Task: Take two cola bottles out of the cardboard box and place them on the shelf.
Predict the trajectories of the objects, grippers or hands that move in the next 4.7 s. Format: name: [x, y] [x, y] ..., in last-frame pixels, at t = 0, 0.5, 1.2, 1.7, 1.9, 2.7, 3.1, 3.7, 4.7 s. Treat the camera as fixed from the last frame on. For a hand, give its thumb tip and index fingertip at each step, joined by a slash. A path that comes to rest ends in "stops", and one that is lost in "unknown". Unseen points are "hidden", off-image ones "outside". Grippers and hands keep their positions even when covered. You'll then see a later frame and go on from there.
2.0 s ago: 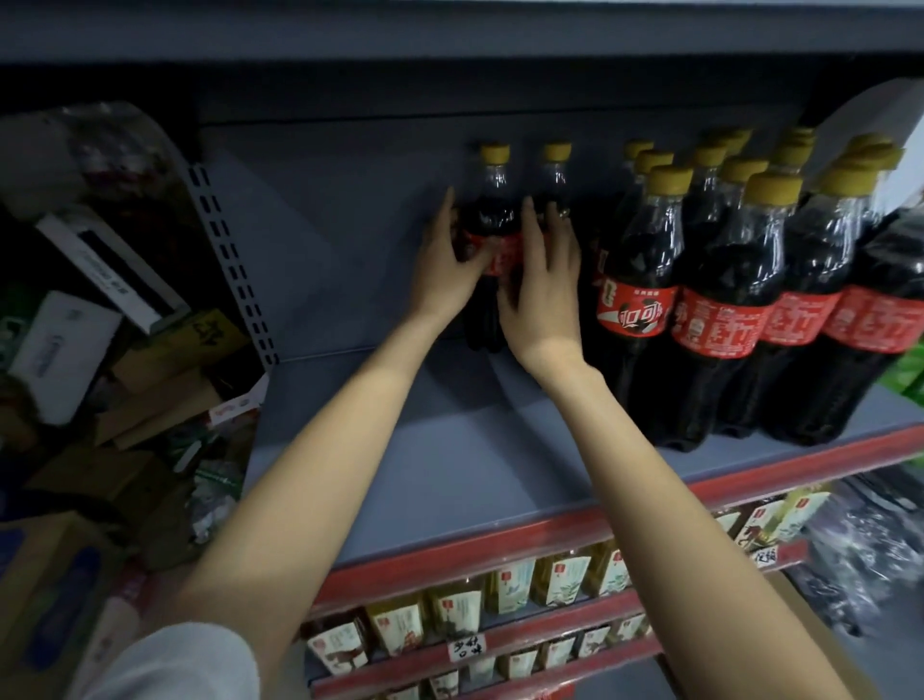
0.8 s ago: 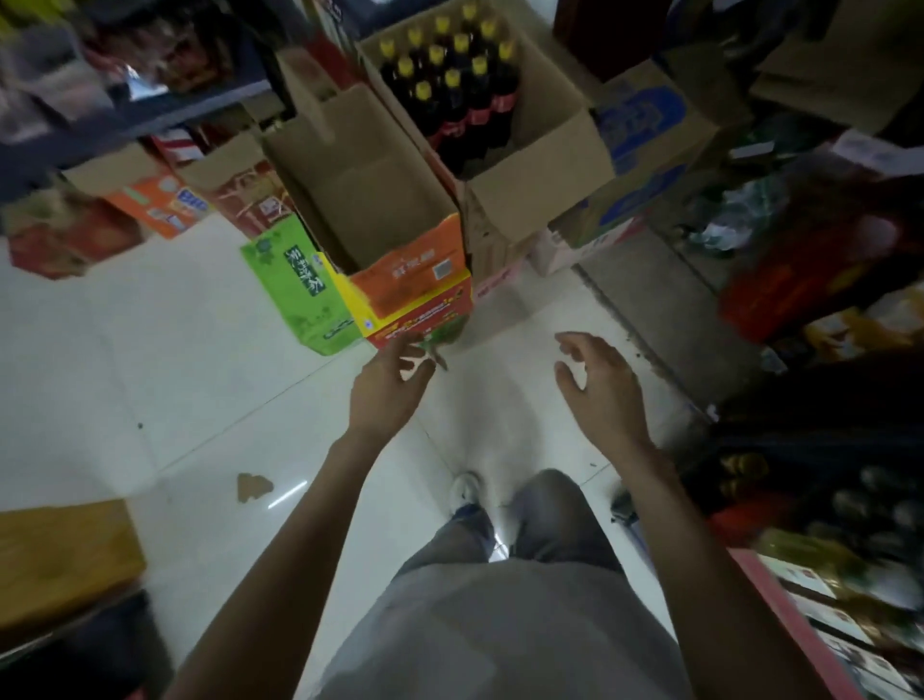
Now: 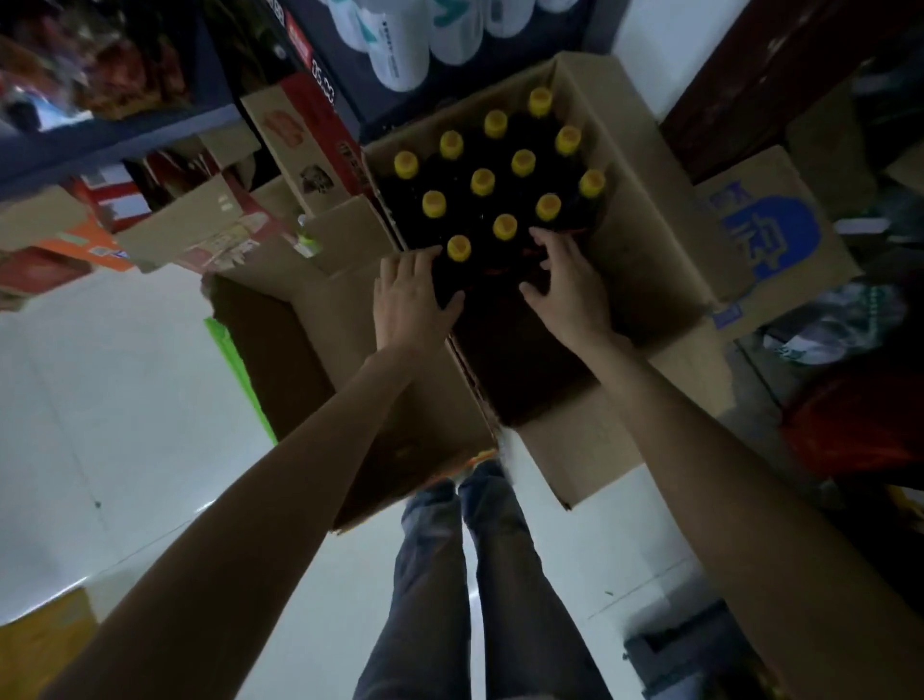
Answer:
yellow-capped cola bottle: [461, 274] [459, 269] [475, 286] [650, 684] outside hidden hidden hidden hidden
yellow-capped cola bottle: [502, 260] [500, 255] [597, 320] outside outside hidden hidden hidden hidden
left hand: [457, 289]/[433, 244] [458, 268]/[459, 235] [489, 281]/[494, 229] outside outside unknown
right hand: [523, 283]/[532, 230] [490, 268]/[497, 212] [566, 341]/[637, 288] outside outside unknown

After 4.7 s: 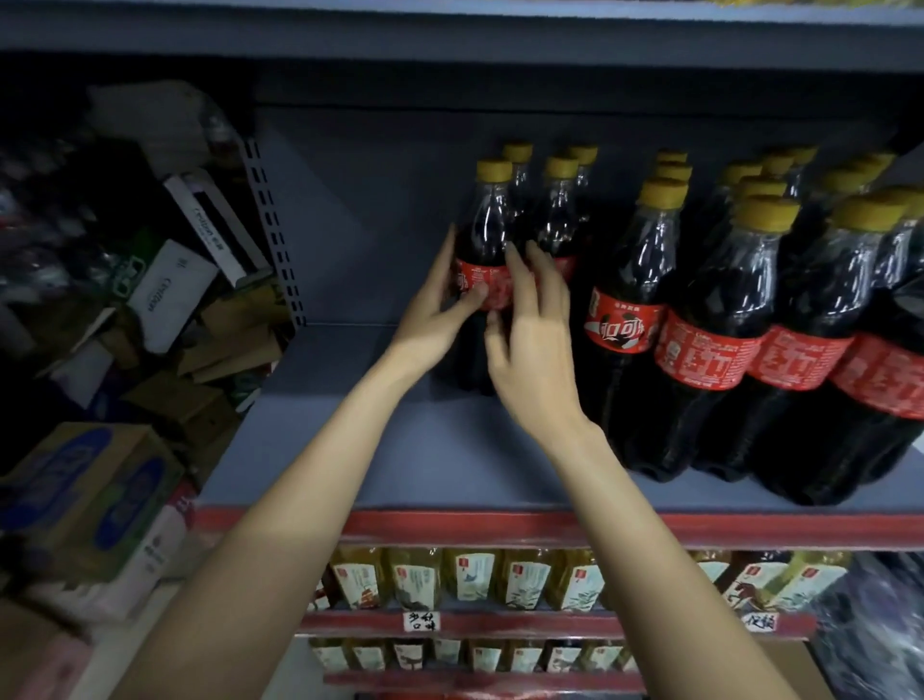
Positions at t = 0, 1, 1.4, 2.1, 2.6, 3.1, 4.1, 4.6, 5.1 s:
yellow-capped cola bottle: [487, 274] hidden hidden hidden hidden hidden hidden [484, 243] [484, 243]
yellow-capped cola bottle: [554, 260] hidden hidden hidden hidden hidden hidden [14, 453] [14, 453]
yellow-capped cola bottle: outside outside outside outside outside outside outside [31, 635] [496, 344]
yellow-capped cola bottle: outside outside outside outside outside outside outside [291, 694] [631, 367]
left hand: [485, 288]/[456, 231] outside outside outside outside outside outside outside/[4, 538] [530, 323]/[483, 251]
right hand: [500, 315]/[513, 249] outside outside outside outside outside outside [260, 641]/[414, 526] [594, 329]/[772, 229]

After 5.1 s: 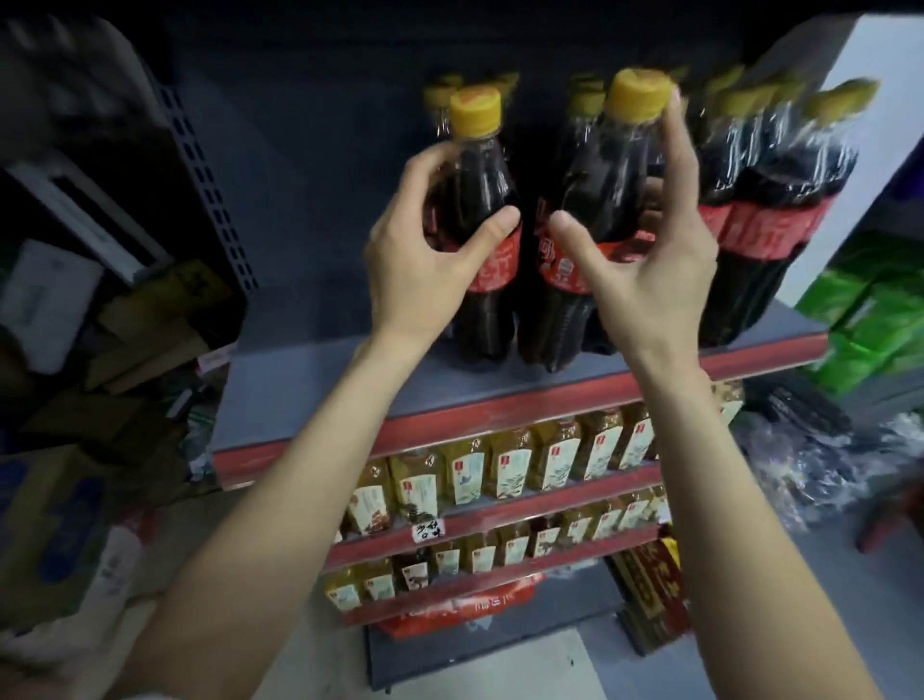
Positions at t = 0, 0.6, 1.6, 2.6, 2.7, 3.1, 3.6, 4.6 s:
yellow-capped cola bottle: [481, 238] [508, 216] hidden hidden hidden hidden hidden hidden
left hand: [511, 209]/[460, 156] [539, 180]/[488, 129] outside outside outside outside outside outside
right hand: [564, 201]/[678, 106] [548, 214]/[633, 132] outside/[82, 671] outside outside outside outside outside

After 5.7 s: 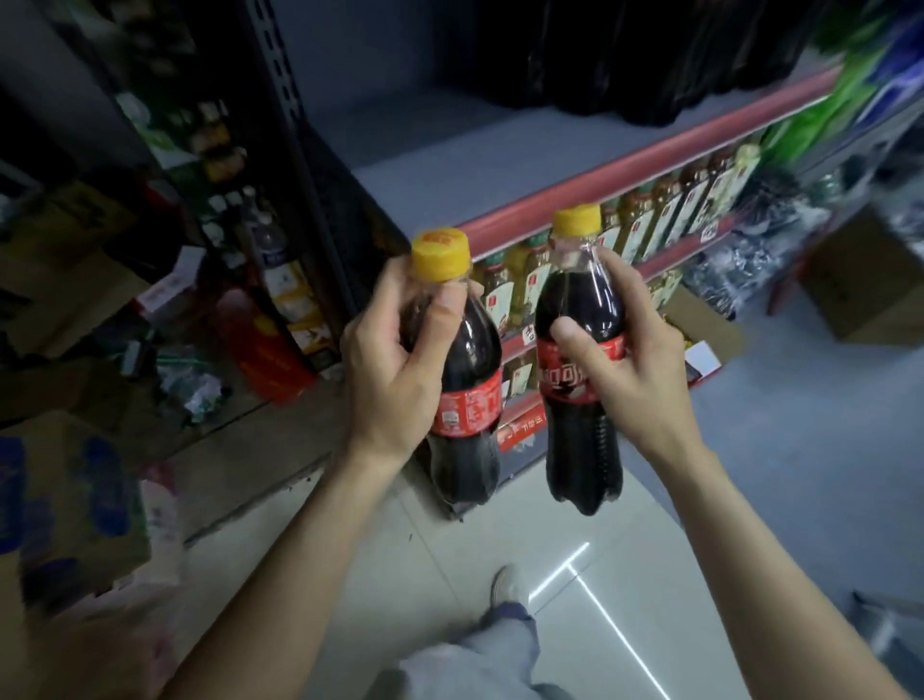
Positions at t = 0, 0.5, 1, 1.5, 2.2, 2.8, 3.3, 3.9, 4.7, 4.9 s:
yellow-capped cola bottle: [458, 378] outside outside outside hidden hidden hidden hidden hidden hidden
yellow-capped cola bottle: [580, 364] outside outside outside hidden hidden hidden hidden hidden hidden
left hand: [452, 271]/[462, 266] outside outside outside [323, 276]/[312, 273] outside outside outside outside outside
right hand: [561, 321]/[590, 250] outside outside outside [398, 276]/[381, 275] [91, 689]/[59, 682] outside outside outside outside

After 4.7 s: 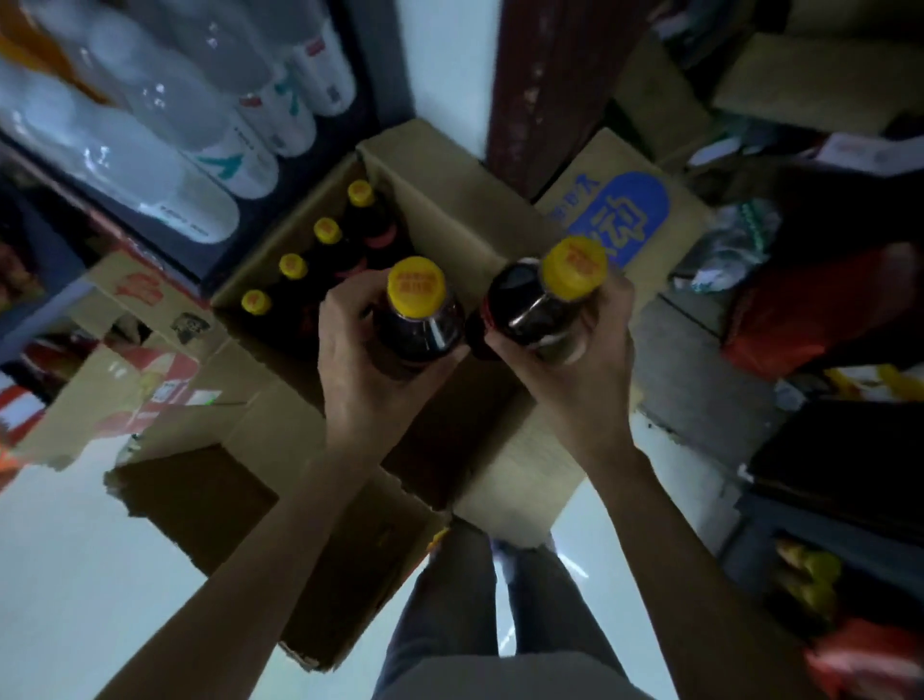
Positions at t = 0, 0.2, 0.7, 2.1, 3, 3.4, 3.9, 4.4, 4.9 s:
yellow-capped cola bottle: [420, 320] [576, 407] outside hidden hidden hidden hidden hidden hidden
yellow-capped cola bottle: [528, 303] [708, 445] outside hidden hidden hidden hidden hidden hidden
left hand: [457, 342]/[391, 282] [604, 447]/[561, 359] outside unknown
right hand: [491, 335]/[575, 261] [638, 460]/[745, 392] outside unknown

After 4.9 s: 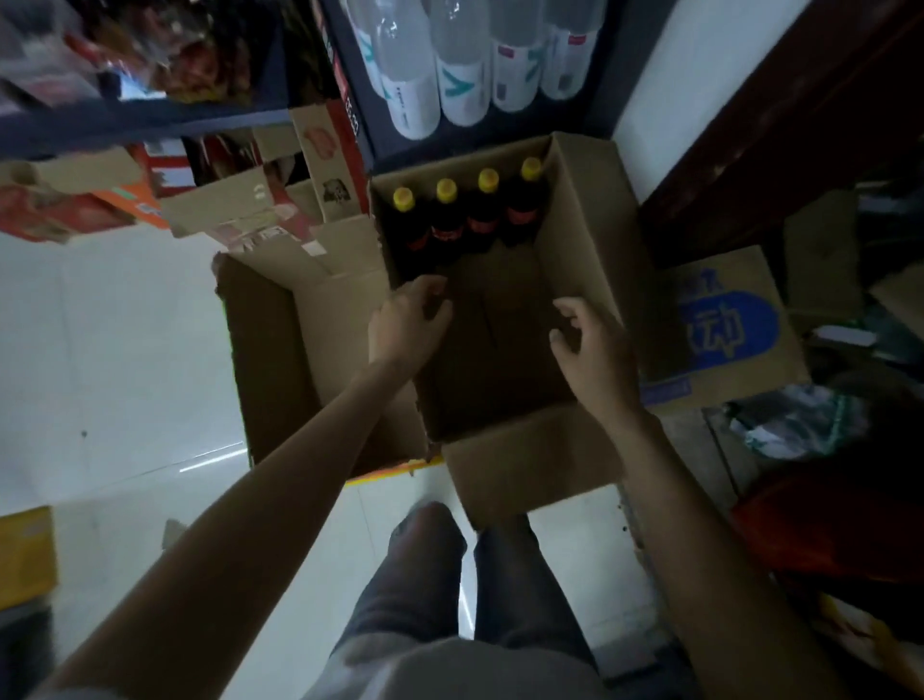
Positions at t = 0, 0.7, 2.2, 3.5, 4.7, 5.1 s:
yellow-capped cola bottle: [484, 217] [495, 204] outside hidden hidden hidden
yellow-capped cola bottle: [524, 206] [527, 203] outside hidden hidden hidden
left hand: [448, 299]/[442, 275] [496, 201]/[483, 156] outside unknown
right hand: [553, 326]/[555, 296] [515, 203]/[530, 163] outside unknown

